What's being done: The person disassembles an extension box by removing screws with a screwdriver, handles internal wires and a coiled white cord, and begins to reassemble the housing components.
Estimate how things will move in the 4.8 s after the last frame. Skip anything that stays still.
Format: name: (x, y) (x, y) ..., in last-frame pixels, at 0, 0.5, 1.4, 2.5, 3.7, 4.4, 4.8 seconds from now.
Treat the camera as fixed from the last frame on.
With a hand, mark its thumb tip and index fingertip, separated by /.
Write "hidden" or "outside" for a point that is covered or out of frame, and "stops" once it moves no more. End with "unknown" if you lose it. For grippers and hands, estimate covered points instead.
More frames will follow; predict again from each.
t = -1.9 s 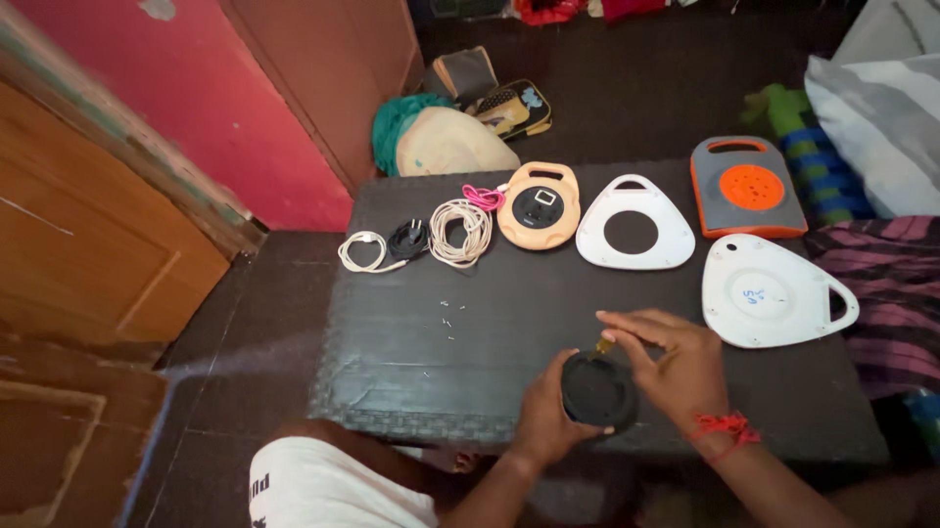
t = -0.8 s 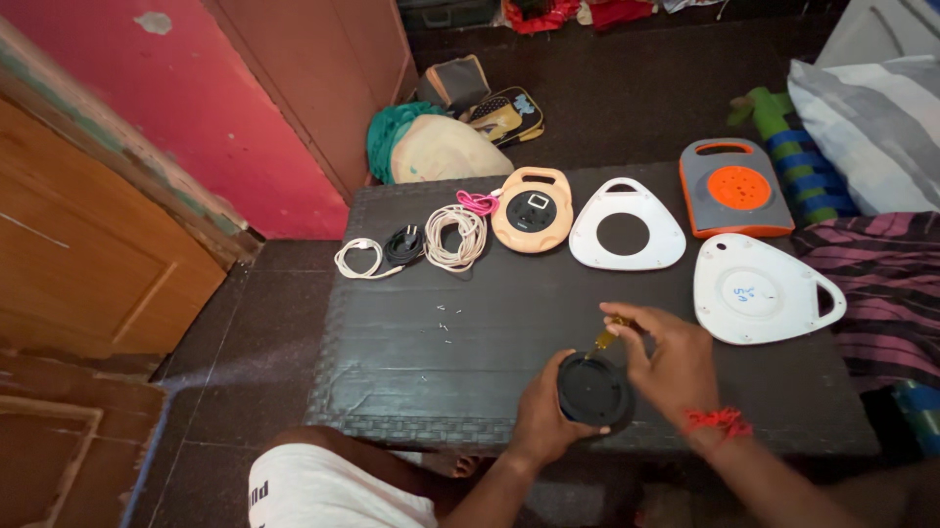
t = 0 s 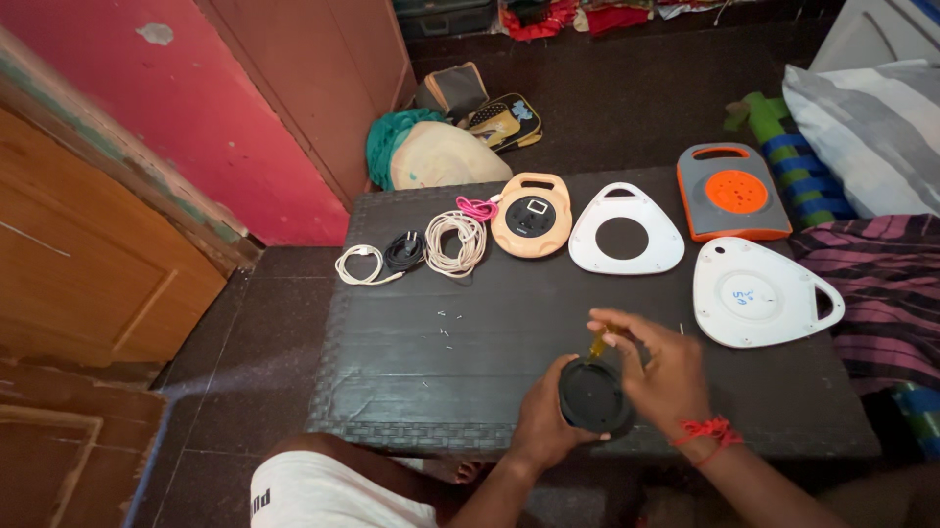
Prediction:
long yellow screwdriver: (598, 345) (602, 337) (597, 342) (601, 336) (611, 331) (648, 300) (636, 314)
right hand: (608, 338)/(594, 307) (612, 327)/(603, 298) (605, 336)/(600, 314) (621, 331)/(595, 308) (630, 327)/(607, 297) (692, 288)/(688, 271) (659, 352)/(655, 346)

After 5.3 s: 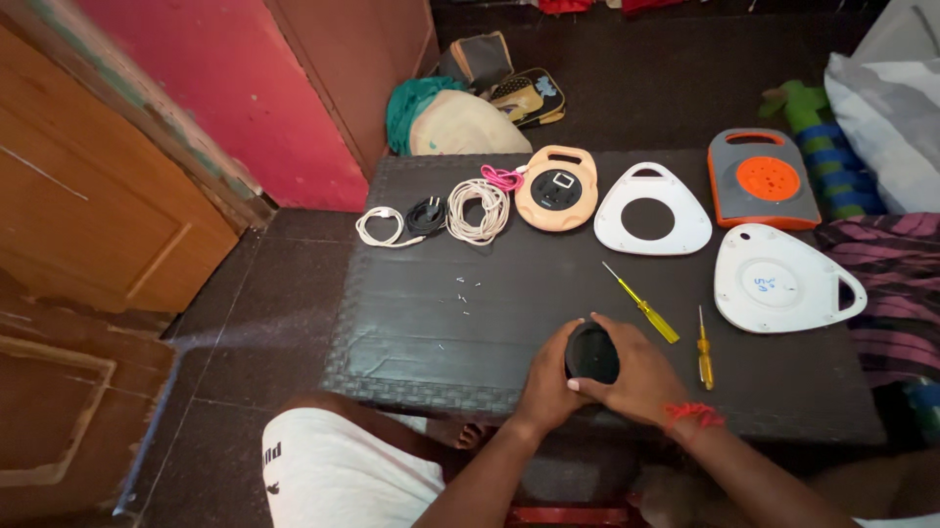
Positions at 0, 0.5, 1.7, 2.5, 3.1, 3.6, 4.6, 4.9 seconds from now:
black round plastic housing: (592, 355) (594, 341) (591, 344) (612, 333) (611, 354) (613, 350) (583, 338) (663, 338)
blue round socket plate: hidden (560, 347) (560, 350) (525, 330) (526, 345) (515, 345) stops
left hand: (605, 379)/(585, 319) (595, 384)/(582, 321) (564, 374)/(581, 310) (541, 322)/(518, 297) (529, 339)/(511, 309) (609, 386)/(598, 315) (591, 369)/(559, 295) (558, 344)/(545, 316)
right hand: (576, 385)/(592, 312) (583, 368)/(589, 309) (581, 366)/(586, 306) (627, 311)/(606, 307) (635, 329)/(588, 338) (633, 326)/(607, 329) (609, 320)/(607, 315) (687, 324)/(687, 322)

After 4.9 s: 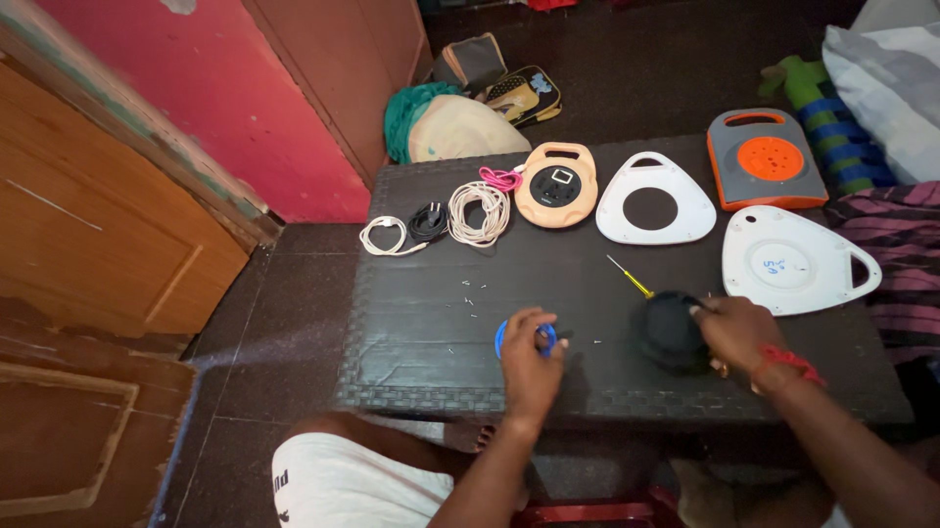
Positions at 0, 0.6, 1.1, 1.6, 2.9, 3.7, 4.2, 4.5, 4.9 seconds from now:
black round plastic housing: (674, 330) (680, 366) (695, 361) (713, 354) stops
left hand: (567, 342)/(552, 315) (571, 367)/(570, 333) (602, 395)/(603, 351) (599, 392)/(599, 353) (581, 368)/(587, 355) (424, 313)/(417, 307) (443, 313)/(462, 347) (443, 318)/(456, 326) (510, 339)/(505, 336)
right hand: (698, 315)/(697, 313) (708, 344)/(686, 332) (647, 343)/(649, 340) (661, 343)/(657, 345) (599, 314)/(608, 313) (477, 317)/(469, 302) (529, 374)/(516, 360) (695, 372)/(687, 371) (729, 369)/(730, 352)

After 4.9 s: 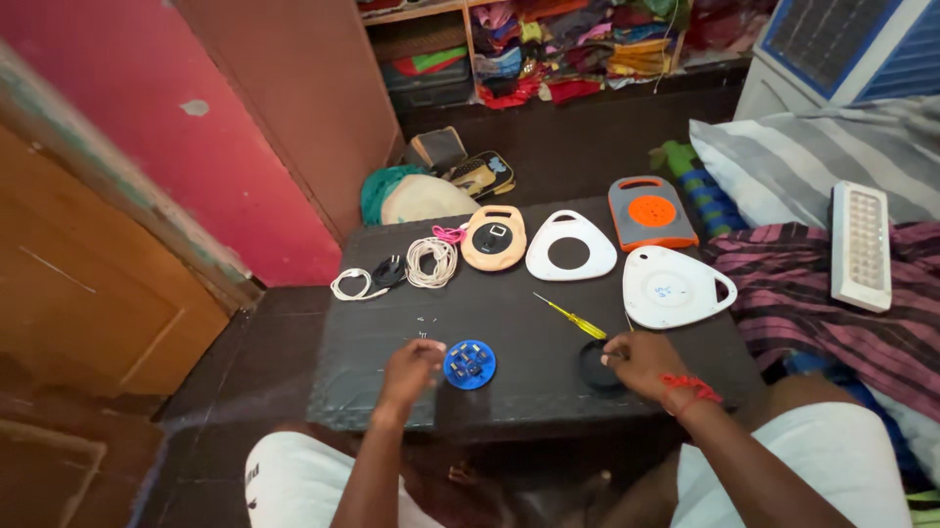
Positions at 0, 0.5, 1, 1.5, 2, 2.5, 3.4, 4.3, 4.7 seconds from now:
black round plastic housing: (601, 367) (601, 366) (560, 343) (543, 350) (547, 342) stops
blue round socket plate: (468, 364) (470, 362) (471, 351) (475, 347) (462, 345) stops
short amber screwdriver: (625, 335) (625, 335) (625, 335) (625, 335) (625, 335) (625, 335) (625, 335) (622, 326) (602, 332)
large coiled white cord: (430, 263) (430, 263) (430, 263) (430, 263) (430, 263) (427, 256) (444, 270) (510, 350) (522, 359)
left hand: (440, 348)/(439, 349) (464, 369)/(434, 346) (474, 372)/(449, 332) (489, 360)/(450, 317) (462, 335)/(413, 307) (455, 329)/(433, 318) (458, 332)/(441, 325) (505, 347)/(507, 329) (512, 351)/(511, 332)
right hand: (603, 360)/(606, 350) (598, 375)/(614, 333) (551, 363)/(564, 310) (550, 352)/(545, 313) (458, 307)/(454, 263) (438, 297)/(430, 259) (458, 286)/(452, 274) (613, 339)/(615, 335) (608, 345)/(611, 324)

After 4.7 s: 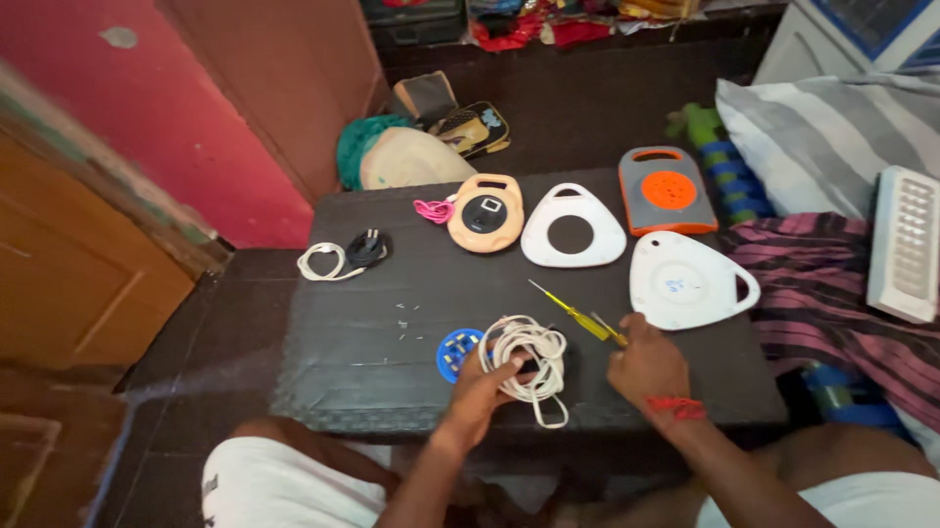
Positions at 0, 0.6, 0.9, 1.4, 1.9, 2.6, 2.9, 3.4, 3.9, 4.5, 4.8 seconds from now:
long yellow screwdriver: (573, 312) (576, 309) (542, 284) (364, 278) (336, 317) (335, 309) (331, 306) (334, 302) stops
short amber screwdriver: (613, 331) (587, 312) (553, 291) hidden hidden hidden hidden hidden hidden hidden hidden
large coiled white cord: (523, 361) (517, 332) (507, 326) (503, 310) stops
bunch of small silver screws: (404, 320) (404, 320) (404, 320) (404, 320) (404, 320) (404, 320) (404, 320) (404, 320) (354, 297) stops
left hand: (515, 361)/(514, 336) (501, 330)/(465, 291) (480, 313)/(461, 297) (378, 289)/(381, 293) (332, 323)/(331, 320) (329, 322)/(329, 322) (334, 317)/(327, 319) (326, 317)/(319, 316) (339, 318)/(316, 316) (325, 310)/(321, 310) (326, 311)/(325, 311)
right hand: (622, 352)/(627, 329) (587, 329)/(605, 325) (556, 310)/(563, 310) (399, 339)/(400, 340) (375, 354)/(408, 306) (365, 304)/(371, 277) (346, 299)/(341, 287) (356, 347)/(380, 295) (343, 316)/(350, 275) (351, 356)/(356, 301) (347, 370)/(351, 315)

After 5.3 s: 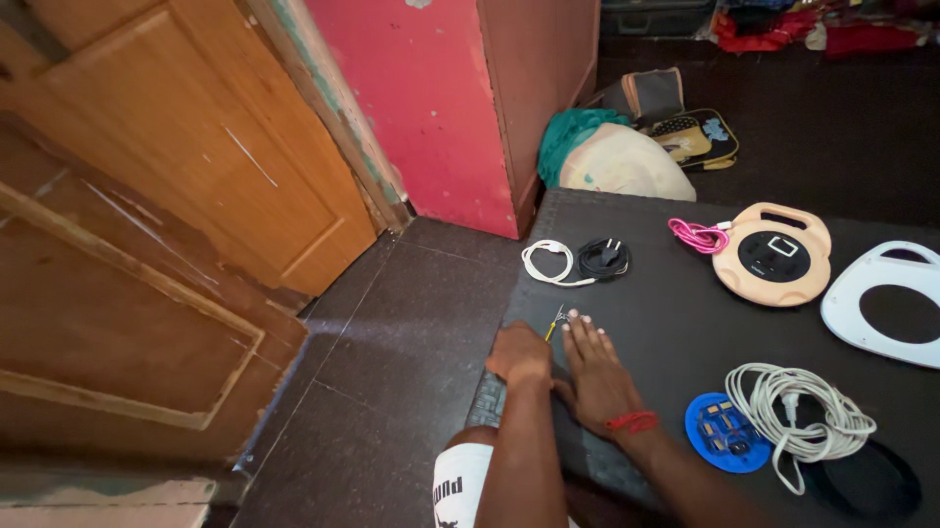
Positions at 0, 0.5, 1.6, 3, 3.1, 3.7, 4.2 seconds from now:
black round plastic housing: (864, 481) (864, 481) (864, 481) (905, 505) (908, 508) outside outside
long yellow screwdriver: (551, 329) (548, 332) (569, 347) (592, 397) stops
large coiled white cord: (797, 415) (797, 415) (797, 415) (758, 426) (756, 428) (827, 440) (816, 451)
left hand: (533, 339)/(525, 334) (551, 364)/(527, 351) (572, 358)/(558, 351) (764, 502)/(771, 458) (746, 467)/(764, 454) (778, 450)/(797, 439) (809, 468)/(842, 468)
right hand: (551, 380)/(568, 323) (558, 368)/(588, 316) outside outside outside outside outside/(906, 486)

